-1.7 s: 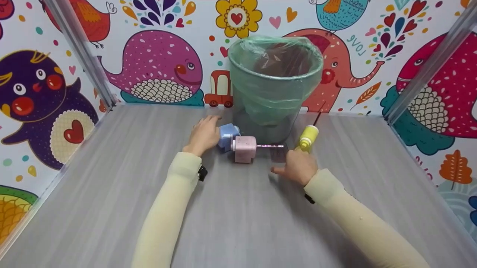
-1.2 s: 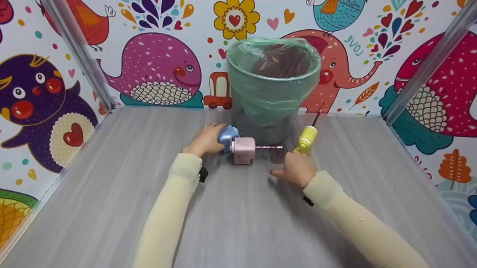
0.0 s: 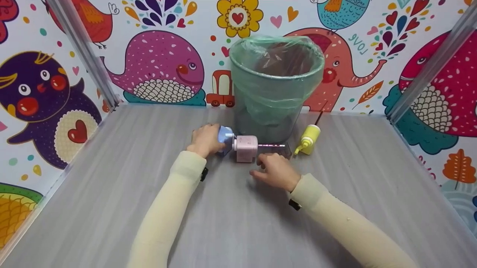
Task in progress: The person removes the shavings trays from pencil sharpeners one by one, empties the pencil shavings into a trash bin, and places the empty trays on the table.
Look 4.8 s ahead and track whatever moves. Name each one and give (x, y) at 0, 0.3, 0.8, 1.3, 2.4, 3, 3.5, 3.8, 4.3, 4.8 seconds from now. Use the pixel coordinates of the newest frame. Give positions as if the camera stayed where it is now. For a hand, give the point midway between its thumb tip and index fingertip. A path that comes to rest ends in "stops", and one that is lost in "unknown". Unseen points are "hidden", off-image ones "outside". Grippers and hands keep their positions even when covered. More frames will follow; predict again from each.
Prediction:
blue pencil sharpener: (224, 138) (219, 143) (219, 144) (216, 147) (216, 154) (219, 163) (236, 165) (244, 164) stops
left hand: (223, 140) (219, 147) (220, 150) (211, 137) (216, 153) (218, 165) (235, 166) (242, 165) (248, 164) (249, 164)
right hand: (254, 174) (249, 175) (244, 176) (244, 176) (243, 178) (249, 177) (256, 183) (257, 186) stops

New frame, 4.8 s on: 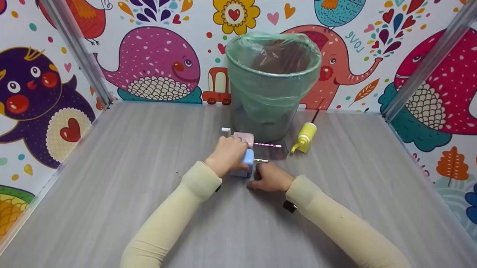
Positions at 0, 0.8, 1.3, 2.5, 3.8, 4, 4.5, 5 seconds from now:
right hand: (252, 186) (249, 178) (250, 172) (248, 170) (245, 173) stops

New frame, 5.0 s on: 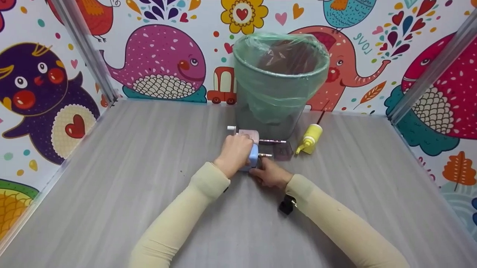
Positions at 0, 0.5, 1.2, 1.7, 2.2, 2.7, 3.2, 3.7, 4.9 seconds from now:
clear gray-blue shavings tray: hidden hidden hidden hidden hidden (262, 164) (262, 164) (263, 163) (271, 167)
right hand: (250, 176) (251, 175) (251, 174) (254, 174) (256, 175) (254, 175) (255, 176) (256, 175) (275, 169)

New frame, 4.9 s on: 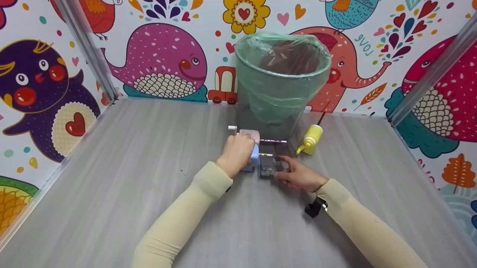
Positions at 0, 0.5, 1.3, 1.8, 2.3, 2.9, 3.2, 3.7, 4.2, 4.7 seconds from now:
clear gray-blue shavings tray: (271, 167) (281, 168) (289, 156) (287, 136) (295, 98) (310, 60) (308, 59) (306, 57) stops
right hand: (275, 169) (285, 169) (291, 160) (290, 139) (299, 100) (312, 60) (305, 56) (301, 57) (300, 57) (298, 60)

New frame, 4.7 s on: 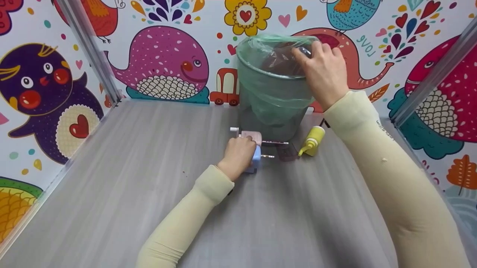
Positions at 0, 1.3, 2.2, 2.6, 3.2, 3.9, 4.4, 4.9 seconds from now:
clear gray-blue shavings tray: (304, 57) (303, 57) (303, 59) (304, 58) (301, 61) (308, 59) (320, 63) (320, 69)
right hand: (299, 62) (301, 60) (302, 64) (303, 65) (301, 64) (306, 63) (319, 65) (321, 76)

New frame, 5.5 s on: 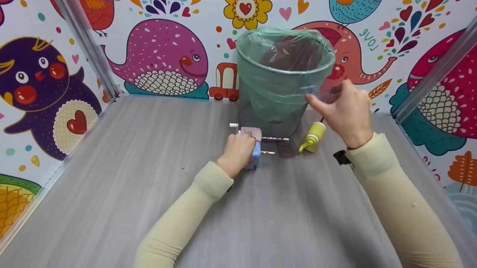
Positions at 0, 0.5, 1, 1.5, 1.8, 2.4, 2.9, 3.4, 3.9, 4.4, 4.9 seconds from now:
clear gray-blue shavings tray: (319, 92) (306, 134) (296, 152) (293, 158) (291, 161) (287, 163) stops
right hand: (318, 95) (307, 142) (296, 161) (293, 171) (292, 171) (287, 173) (287, 177) (303, 154) (300, 154) (299, 156) (296, 157)

